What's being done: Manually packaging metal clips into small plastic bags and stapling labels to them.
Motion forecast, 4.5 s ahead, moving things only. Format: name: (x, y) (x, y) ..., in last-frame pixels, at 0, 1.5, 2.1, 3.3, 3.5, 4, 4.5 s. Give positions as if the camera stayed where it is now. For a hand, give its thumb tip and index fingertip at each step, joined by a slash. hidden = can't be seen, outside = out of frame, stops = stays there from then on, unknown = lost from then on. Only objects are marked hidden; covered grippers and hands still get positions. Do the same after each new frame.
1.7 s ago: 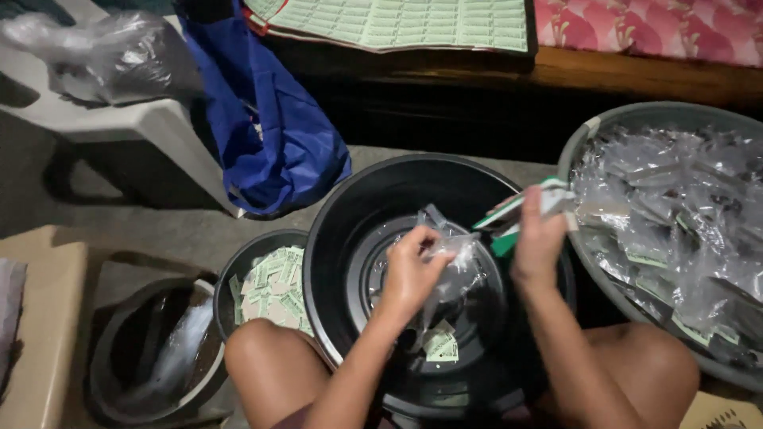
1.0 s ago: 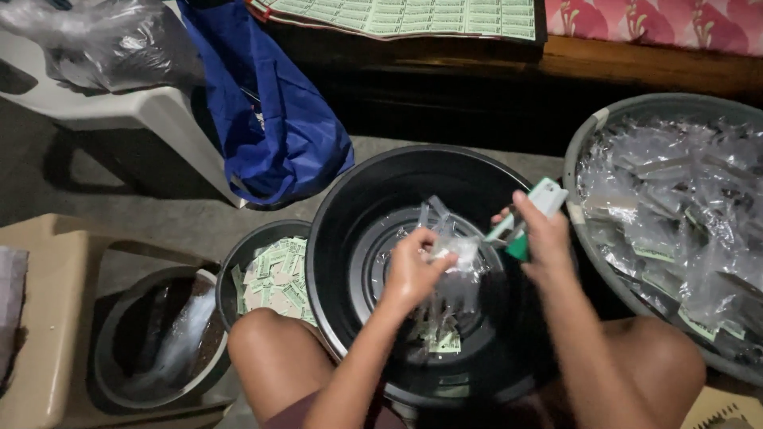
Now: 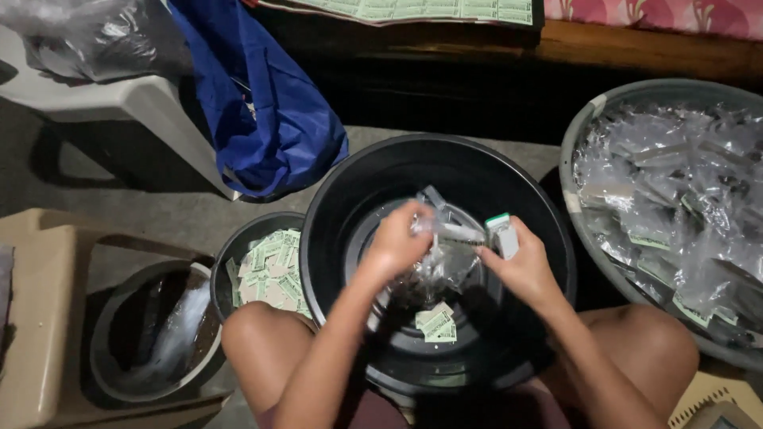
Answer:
green and white stapler: (502, 236) hidden hidden (563, 216) (575, 211) (549, 210) (565, 174)
labelled bunch of clear clip bags: (448, 253) outside hidden hidden hidden hidden hidden
small green paper label: hidden hidden hidden (520, 231) (523, 221) (503, 216) (496, 173)
clear plastic bag of metal clips: hidden hidden hidden hidden hidden (430, 205) (508, 203)
left hand: (432, 242)/(436, 221) (419, 304)/(423, 289) (406, 287)/(406, 284) (440, 188)/(440, 188) (413, 223)/(410, 220) (430, 192)/(421, 183) (500, 219)/(478, 177)
right hand: (480, 252)/(496, 238) outside (592, 314)/(619, 304) (540, 228)/(552, 217) (546, 220)/(560, 215) (523, 219)/(540, 210) (523, 182)/(538, 168)

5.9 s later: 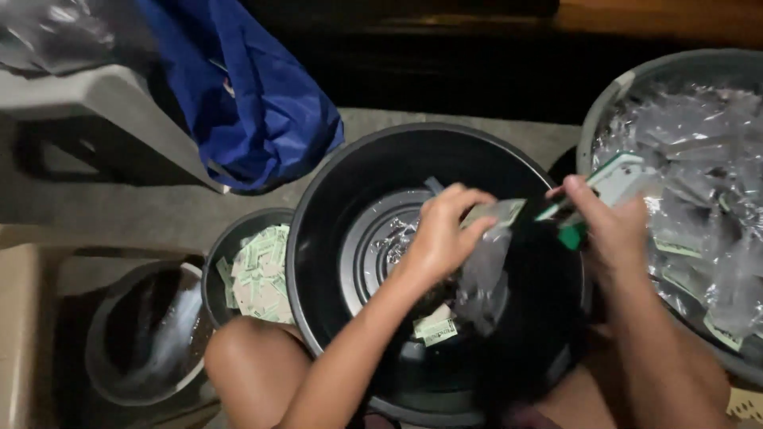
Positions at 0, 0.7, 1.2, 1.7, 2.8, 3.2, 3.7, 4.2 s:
green and white stapler: (600, 194) (617, 201) (548, 215) (552, 222) (590, 242) (603, 229) (530, 202) (528, 230)
small green paper label: (498, 213) (547, 215) (494, 217) (489, 218) (498, 237) (490, 241) (485, 249) (487, 260)
clear plastic bag of metal clips: (484, 272) (514, 213) (499, 240) (496, 268) (480, 343) (482, 312) (485, 303) (476, 291)
clear plastic bag of metal clips: hidden (433, 247) (438, 169) (460, 207) (471, 335) (477, 307) hidden hidden
left hand: (498, 222)/(498, 206) (424, 223)/(424, 216) (439, 172)/(424, 167) (454, 211)/(436, 207) (483, 270)/(491, 261) (482, 263)/(473, 251) (501, 286)/(492, 245) (478, 264)/(478, 258)
right hand: (556, 184)/(559, 190) (580, 204)/(587, 204) (520, 225)/(540, 214) (520, 235)/(546, 228) (534, 247)/(559, 234) (575, 198)/(561, 208) (520, 178)/(524, 208) (503, 213)/(502, 214)

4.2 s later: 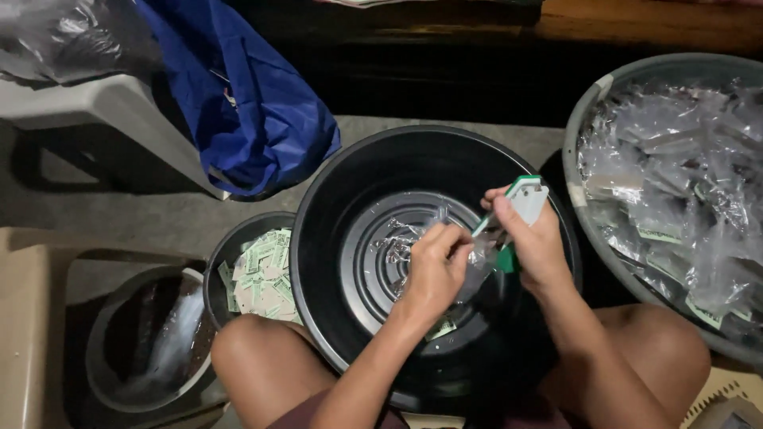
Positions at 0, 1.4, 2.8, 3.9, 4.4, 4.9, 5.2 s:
green and white stapler: (515, 214) (481, 337) (451, 357) (498, 406) (488, 418) (486, 408) (520, 310)
small green paper label: (479, 248) hidden (427, 266) stops
clear plastic bag of metal clips: (470, 272) (426, 305) stops
strip of staples: hidden hidden (723, 428) (589, 404) (525, 407) hidden hidden
left hand: (471, 248)/(470, 242) (455, 246)/(438, 274) (448, 334)/(456, 356) (504, 413)/(503, 379) (502, 427)/(506, 392) (506, 404)/(499, 387) (517, 323)/(522, 302)
right hand: (491, 199)/(491, 201) (491, 360)/(481, 349) outside outside/(611, 424) (541, 428)/(535, 427) (537, 404)/(531, 384) (504, 338)/(486, 317)

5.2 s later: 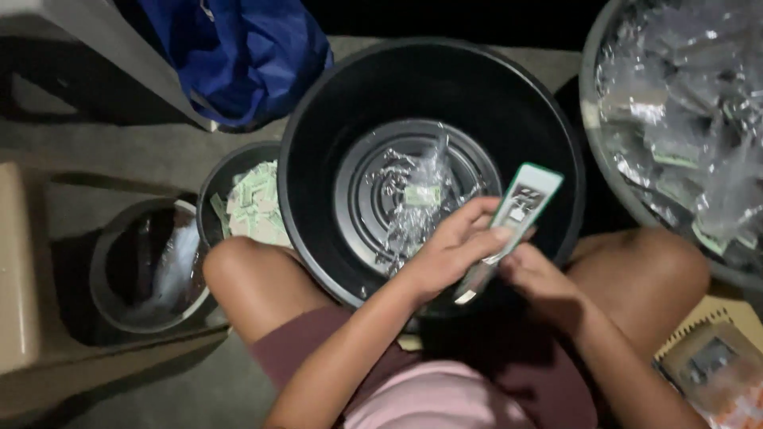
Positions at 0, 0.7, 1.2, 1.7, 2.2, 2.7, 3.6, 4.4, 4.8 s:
green and white stapler: (510, 226) (601, 138) (555, 133) (559, 142) (598, 134) (516, 114) (660, 104) (579, 130) (581, 150)
small green paper label: (422, 194) (428, 195) (462, 142) (491, 155) (481, 151) (476, 157) (587, 104) (517, 127) (512, 144)
clear plastic bag of metal clips: (412, 224) (426, 221) (437, 175) (448, 221) (461, 206) (461, 208) (546, 102) (500, 147) (498, 174)
clear plastic bag of metal clips: hidden hidden hidden hidden hidden hidden (434, 181) (421, 97) (434, 77)
left hand: (506, 236)/(513, 216) (411, 190)/(409, 185) (436, 145)/(435, 130) (463, 171)/(473, 144) (462, 166)/(451, 152) (468, 162)/(464, 154) (437, 169)/(431, 169) (423, 75)/(409, 66) (435, 56)/(425, 30)
right hand: (492, 256)/(476, 237) (607, 134)/(593, 113) (510, 141)/(525, 123) (508, 152)/(536, 132) (570, 105)/(578, 108) (504, 96)/(507, 111) (611, 105)/(646, 102) (534, 139)/(557, 125) (530, 159)/(556, 143)

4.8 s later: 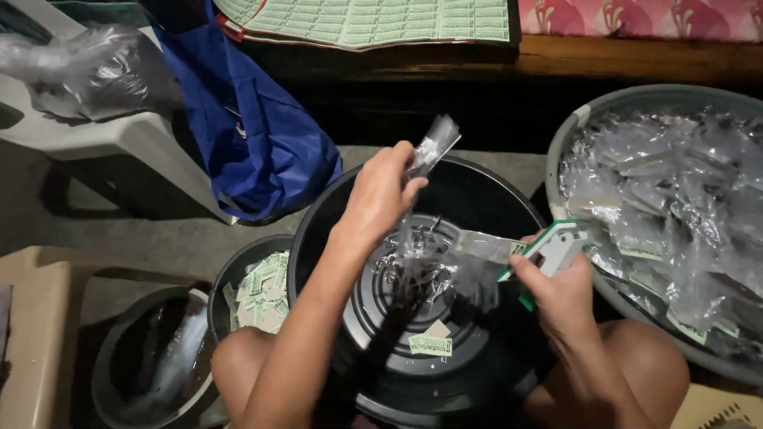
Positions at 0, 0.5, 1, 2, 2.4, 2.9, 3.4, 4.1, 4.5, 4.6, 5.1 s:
green and white stapler: (548, 253) (518, 213) (529, 229) (513, 190) (505, 201) (520, 250) (528, 251) (515, 262) (524, 286) (528, 281) (547, 250)
small green paper label: (490, 247) (458, 201) (475, 240) (460, 235) (466, 244) (468, 240) (465, 247) (465, 257) (471, 277) (476, 276) (510, 267)
clear plastic bag of metal clips: (476, 276) (468, 262) (460, 296) (454, 287) (466, 299) (459, 289) (462, 293) (464, 296) (463, 252) (475, 305) (483, 318)
clear plastic bag of metal clips: (420, 197) (454, 239) (452, 293) (451, 289) hidden hidden hidden hidden hidden hidden hidden
left hand: (420, 182)/(411, 165) (459, 250)/(452, 226) (462, 245)/(485, 239) (458, 247)/(452, 230) (473, 250)/(469, 234) (456, 250)/(433, 230) (461, 263)/(448, 235) (442, 267)/(443, 251) (476, 293)/(445, 199) (475, 294)/(478, 239) (494, 336)/(494, 313)
right hand: (507, 259)/(528, 246) (473, 223)/(497, 212) (477, 243)/(499, 228) (497, 172)/(498, 195) (489, 176)/(494, 198) (484, 258)/(498, 250) (486, 256)/(501, 247) (491, 279)/(508, 261) (488, 284)/(500, 275) (493, 286)/(506, 279) (534, 277)/(541, 246)

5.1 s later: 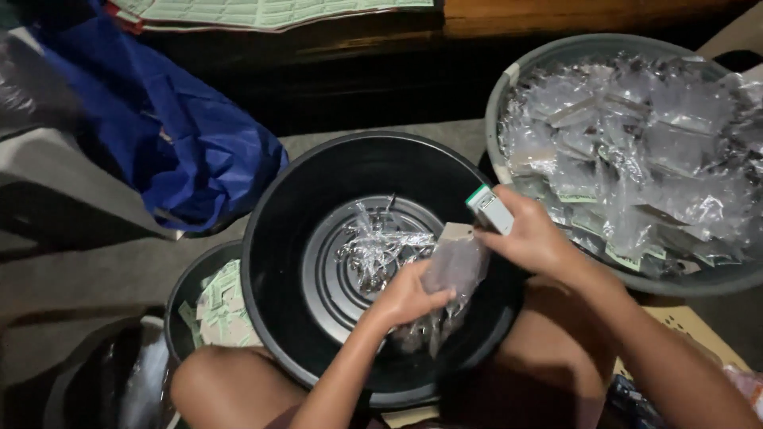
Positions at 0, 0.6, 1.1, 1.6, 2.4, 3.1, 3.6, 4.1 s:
green and white stapler: (490, 210) (614, 120) (582, 227) (570, 207) (463, 205) (506, 178) (463, 186) (484, 193)
small green paper label: (402, 320) (402, 320) (402, 320) (407, 319) (438, 224) (461, 189) (433, 192) (426, 212)
clear plastic bag of metal clips: hidden hidden hidden hidden (366, 215) (388, 202) (408, 199) (406, 260)
left hand: (453, 301)/(451, 279) (391, 312)/(390, 300) (373, 301)/(377, 296) (404, 315)/(404, 311) (441, 226)/(437, 216) (384, 197)/(382, 204) (411, 191)/(406, 190) (425, 220)/(425, 180)
right hand: (482, 238)/(484, 207) (612, 130)/(624, 124) (604, 246)/(587, 215) (543, 232)/(552, 204) (456, 221)/(463, 210) (480, 189)/(494, 175) (439, 197)/(456, 184) (443, 218)/(461, 198)

